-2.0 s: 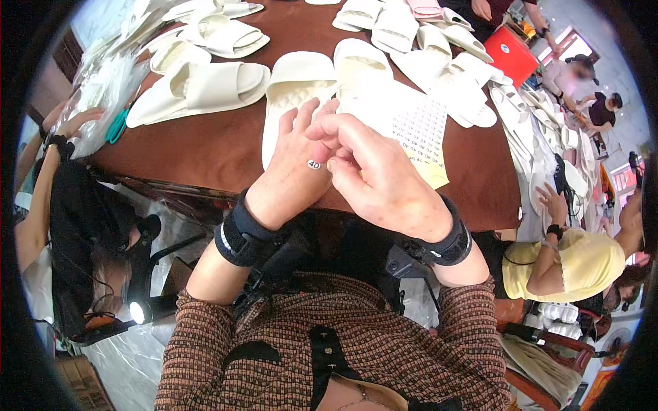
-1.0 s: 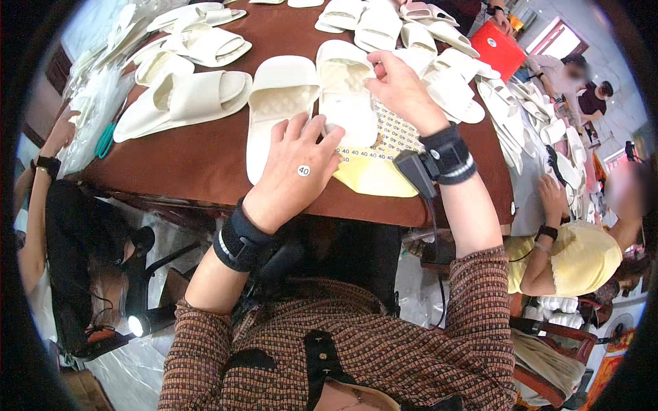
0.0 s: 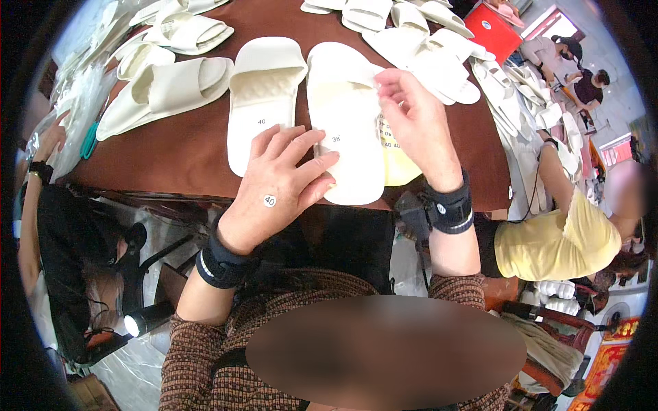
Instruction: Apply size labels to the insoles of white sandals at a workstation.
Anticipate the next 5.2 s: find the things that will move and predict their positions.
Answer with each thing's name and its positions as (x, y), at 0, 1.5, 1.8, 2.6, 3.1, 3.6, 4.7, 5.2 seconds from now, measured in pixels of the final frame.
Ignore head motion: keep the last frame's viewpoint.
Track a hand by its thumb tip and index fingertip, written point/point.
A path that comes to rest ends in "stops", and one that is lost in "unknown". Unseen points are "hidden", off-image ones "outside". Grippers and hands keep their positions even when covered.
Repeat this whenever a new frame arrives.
white slide sandal: (344, 121) (344, 102) stops
small round size 38 sticker: (336, 138) (341, 133) (342, 133) (343, 130) (345, 132) (369, 135) (365, 135) (358, 138)
right hand: (383, 102)/(381, 81) (351, 134)/(339, 116) (352, 135)/(341, 118) (349, 127)/(344, 109) (355, 125)/(347, 112) (377, 124)/(370, 111) (387, 140)/(380, 129) (381, 150)/(369, 135)

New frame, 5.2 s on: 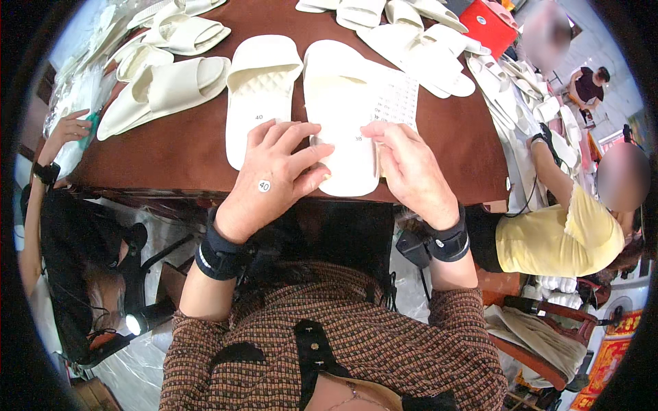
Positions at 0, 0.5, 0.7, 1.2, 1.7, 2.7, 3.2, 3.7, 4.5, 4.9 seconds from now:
white slide sandal: (261, 98) (261, 98) (261, 98) (261, 98) (261, 98) (143, 189) (144, 197) (95, 199) (66, 182) (57, 188)
white slide sandal: (340, 116) (340, 116) (340, 116) (340, 116) (340, 116) (209, 157) (210, 166) (262, 139) (191, 191) (175, 222)
small round size 38 sticker: (359, 138) hidden hidden hidden (227, 182) (237, 186) (236, 221) (251, 180) (166, 207) (143, 217)
left hand: (319, 173)/(327, 149) (309, 169)/(318, 142) (248, 195)/(245, 169) (219, 225)/(214, 201) (180, 222)/(173, 206) (183, 218)/(141, 194) (155, 225)/(156, 198) (144, 229)/(127, 214) (158, 231)/(123, 204) (149, 235)/(117, 214)
right hand: (382, 150)/(369, 135) (365, 159)/(352, 141) (291, 176)/(275, 157) (253, 204)/(243, 193) (247, 154)/(228, 152) (196, 133)/(197, 93) (221, 133)/(235, 117) (324, 86)/(322, 91) (276, 189)/(262, 189) (263, 222)/(236, 221)

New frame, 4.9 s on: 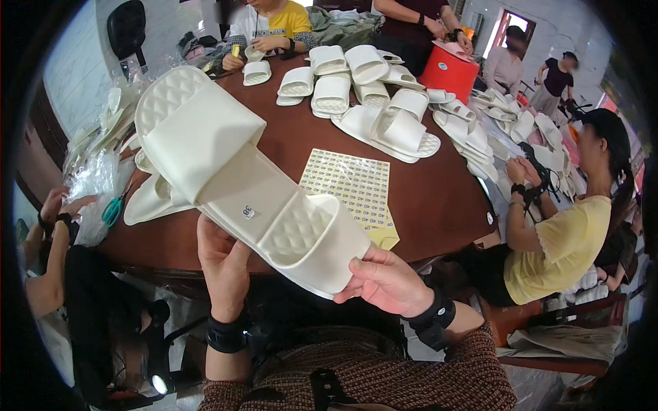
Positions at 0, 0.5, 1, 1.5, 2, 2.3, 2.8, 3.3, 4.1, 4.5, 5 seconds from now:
white slide sandal: (200, 144) (267, 152) (237, 155) (292, 148) (407, 77) (426, 120) (443, 135) stops
white slide sandal: (293, 231) (313, 210) (278, 197) (325, 209) (428, 109) (439, 111) (451, 149) stops
white slide sandal: (152, 200) (152, 200) (152, 200) (152, 200) (152, 200) (152, 200) (161, 193) (162, 202) (226, 184) (227, 175) (218, 170)
white slide sandal: (192, 185) (192, 185) (192, 185) (192, 185) (192, 185) (192, 185) (194, 185) (200, 184) (304, 169) (351, 162) (374, 136)
left hand: (248, 229)/(222, 197) (295, 245)/(274, 204) (262, 227)/(250, 202) (307, 241)/(294, 199) (224, 212)/(213, 194) (161, 219)/(157, 210) (147, 200)/(130, 191) (146, 220)/(151, 216) (192, 217)/(194, 209) (169, 214)/(172, 207) (168, 216)/(170, 208)
right hand: (356, 260)/(332, 252) (348, 228)/(320, 222) (360, 252)/(337, 232) (354, 245)/(343, 213) (457, 138)/(444, 129) (442, 134)/(424, 142) (426, 174)/(416, 171) (412, 197)/(401, 195) (360, 178)/(343, 179) (412, 165)/(396, 165) (449, 162)/(434, 159)

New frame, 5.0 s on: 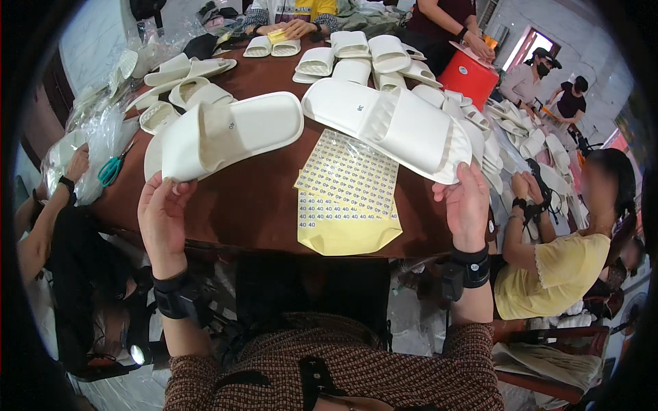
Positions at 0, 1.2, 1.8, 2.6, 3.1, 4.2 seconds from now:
white slide sandal: (224, 137) (257, 162) (276, 184) (282, 183) (304, 184) (316, 193)
white slide sandal: (389, 125) (353, 144) (333, 152) (291, 102) (284, 125) (257, 188)
left hand: (166, 178)/(169, 170) (245, 151)/(241, 127) (280, 153)/(282, 132) (242, 129)/(256, 126) (263, 126)/(292, 121) (292, 223)/(293, 199)
right hand: (462, 163)/(448, 157) (406, 181)/(394, 169) (380, 187)/(370, 172) (379, 184)/(373, 167) (351, 235)/(353, 204) (350, 175)/(347, 169)

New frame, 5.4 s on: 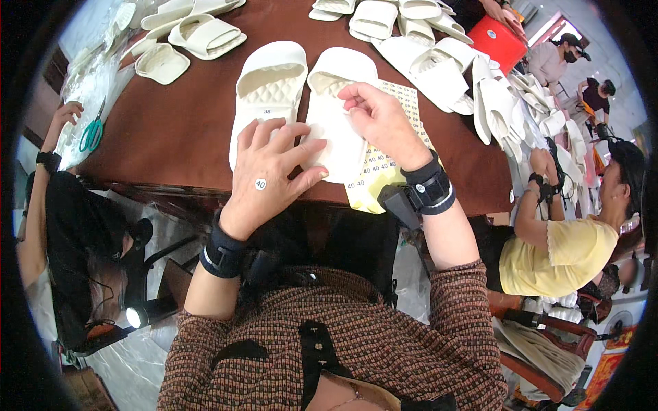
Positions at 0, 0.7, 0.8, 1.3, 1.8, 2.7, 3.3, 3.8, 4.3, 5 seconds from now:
small round size sticker: hidden hidden hidden (313, 276) hidden hidden hidden (309, 281) (317, 227) (339, 106)
left hand: (319, 170)/(318, 143) (295, 260)/(303, 253) (300, 266)/(307, 260) (308, 277)/(313, 273) (309, 277)/(309, 273) (307, 279)/(320, 271) (308, 273)/(316, 270) (305, 282)/(314, 277) (308, 270)/(308, 267) (334, 106)/(336, 108)

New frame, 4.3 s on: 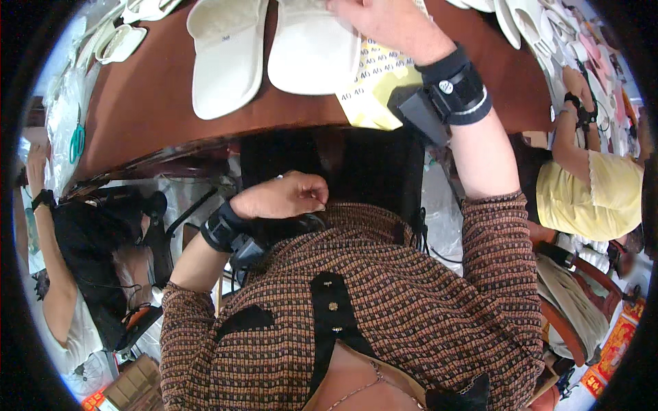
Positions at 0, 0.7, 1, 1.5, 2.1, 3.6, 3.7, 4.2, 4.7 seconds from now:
small round size sticker: (318, 160) (308, 9) (316, 10) (328, 10) (330, 23) (326, 30) (327, 30) (327, 34) (325, 37)
left hand: (321, 210)/(322, 205) (295, 8)/(301, 10) (307, 8)/(307, 10) (315, 16)/(319, 15) (289, 49)/(292, 34) (306, 55)/(321, 40) (303, 56)/(318, 38) (298, 55)/(315, 32) (312, 48)/(313, 33)
right hand: (336, 0)/outside (325, 13)/outside (330, 13)/outside (334, 10)/outside (338, 24)/(318, 14) (338, 26)/(308, 13) (339, 25)/(309, 10) (336, 30)/(313, 20) (338, 31)/(315, 20)

